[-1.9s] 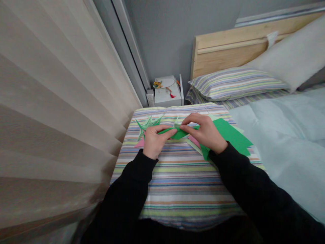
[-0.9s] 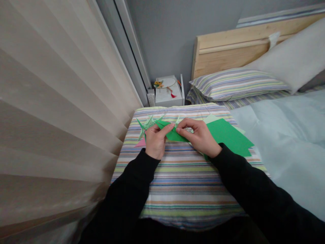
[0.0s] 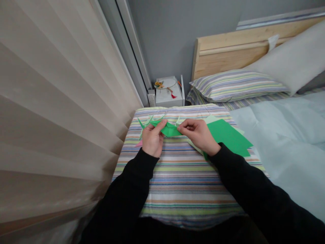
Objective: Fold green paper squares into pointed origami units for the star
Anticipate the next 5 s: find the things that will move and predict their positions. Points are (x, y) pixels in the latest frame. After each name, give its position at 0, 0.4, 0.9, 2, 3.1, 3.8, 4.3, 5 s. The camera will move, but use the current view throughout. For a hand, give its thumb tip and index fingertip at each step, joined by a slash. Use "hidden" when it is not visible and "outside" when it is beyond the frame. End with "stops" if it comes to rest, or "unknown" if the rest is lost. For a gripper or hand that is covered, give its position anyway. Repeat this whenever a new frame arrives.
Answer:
green folded origami unit: (170, 130) (183, 129) (180, 137) (183, 133) (180, 138) (184, 133) (185, 132) (187, 133)
left hand: (169, 120)/(164, 121) (179, 127)/(176, 128) (181, 130)/(180, 131) (177, 123)/(172, 126) (178, 125)/(176, 127) (175, 125)/(167, 118) (177, 127)/(172, 120) (177, 125)/(173, 124)
right hand: (177, 129)/(179, 132) (187, 118)/(190, 121) (177, 128)/(183, 128) (175, 129)/(180, 135) (179, 130)/(180, 127) (176, 131)/(184, 126) (175, 132)/(180, 133) (178, 130)/(180, 134)

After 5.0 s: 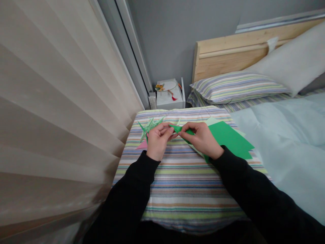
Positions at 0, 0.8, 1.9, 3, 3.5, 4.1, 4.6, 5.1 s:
green folded origami unit: (187, 135) (189, 134) (192, 142) (188, 147) (181, 148) (184, 135) (180, 133) (176, 128)
left hand: (178, 127)/(174, 127) (178, 131)/(176, 131) (179, 131)/(174, 128) (178, 128)/(175, 130) (175, 126)/(171, 130) (186, 135)/(181, 139) (176, 132)/(177, 134) (166, 122)/(160, 114)
right hand: (179, 133)/(181, 136) (179, 134)/(182, 136) (178, 136)/(186, 129) (175, 135)/(178, 137) (172, 142)/(175, 144) (182, 124)/(184, 127) (190, 116)/(195, 111) (184, 126)/(186, 125)

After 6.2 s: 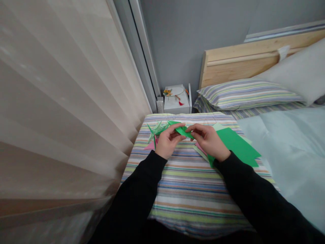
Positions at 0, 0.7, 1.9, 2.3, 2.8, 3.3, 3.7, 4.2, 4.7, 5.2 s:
left hand: (187, 137)/(185, 127) (185, 132)/(181, 134) (188, 137)/(186, 129) (185, 133)/(185, 129) (187, 134)/(186, 131) (186, 131)/(185, 129) (185, 131)/(185, 128) (185, 135)/(185, 128) (189, 135)/(183, 127) (187, 133)/(180, 136)
right hand: (192, 134)/(186, 133) (184, 136)/(187, 137) (185, 137)/(188, 139) (185, 136)/(189, 138) (185, 137)/(189, 139) (186, 135)/(190, 137) (186, 134)/(189, 135) (186, 136)/(189, 137) (188, 130)/(193, 133) (187, 132)/(192, 135)

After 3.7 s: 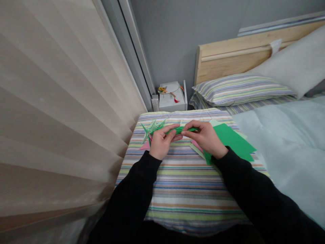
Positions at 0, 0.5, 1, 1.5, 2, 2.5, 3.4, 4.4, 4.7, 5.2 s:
green folded origami unit: (178, 130) (179, 131) (179, 125) (178, 127) (178, 126) (178, 126) (179, 124) (179, 137) (179, 140) (179, 142)
left hand: (180, 130)/(180, 126) (179, 133)/(180, 126) (184, 133)/(178, 125) (182, 131)/(175, 134) (180, 128)/(176, 131) (180, 128)/(175, 132) (171, 126)/(162, 117) (188, 137)/(179, 131) (189, 139)/(185, 139) (189, 137)/(186, 141)
right hand: (181, 133)/(184, 134) (181, 134)/(184, 135) (183, 128)/(188, 131) (182, 131)/(187, 133) (182, 131)/(186, 132) (182, 131)/(187, 133) (187, 126)/(196, 122) (180, 134)/(187, 129) (182, 129)/(185, 134) (180, 132)/(184, 136)

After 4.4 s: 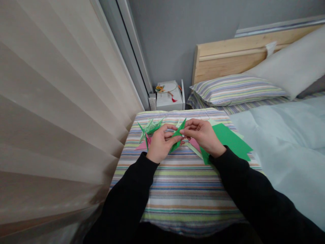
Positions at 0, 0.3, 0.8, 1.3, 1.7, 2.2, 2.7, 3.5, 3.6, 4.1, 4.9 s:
green folded origami unit: (177, 137) (177, 139) (177, 141) (178, 140) (178, 142) (175, 146) (175, 148) (172, 147) (172, 148) (173, 149) (181, 144)
left hand: (186, 137)/(176, 131) (187, 138)/(183, 139) (187, 137)/(183, 141) (186, 137)/(176, 130) (186, 139)/(179, 130) (185, 138)/(178, 133) (185, 138)/(184, 138) (184, 137)/(183, 141) (183, 137)/(183, 141) (183, 138)/(182, 145) (178, 131)/(171, 133)
right hand: (178, 133)/(185, 129) (180, 129)/(183, 134) (178, 131)/(182, 135) (180, 127)/(187, 127) (180, 127)/(184, 130) (177, 130)/(180, 135) (177, 135)/(182, 135) (177, 135)/(181, 135) (178, 135)/(181, 135) (178, 135)/(182, 136) (175, 134)/(178, 136)

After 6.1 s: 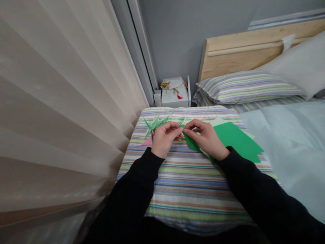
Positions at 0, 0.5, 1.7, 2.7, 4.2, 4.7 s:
left hand: (185, 129)/(180, 129) (188, 128)/(182, 129) (181, 122)/(177, 127) (186, 127)/(180, 131) (180, 122)/(177, 126) (185, 128)/(181, 130)

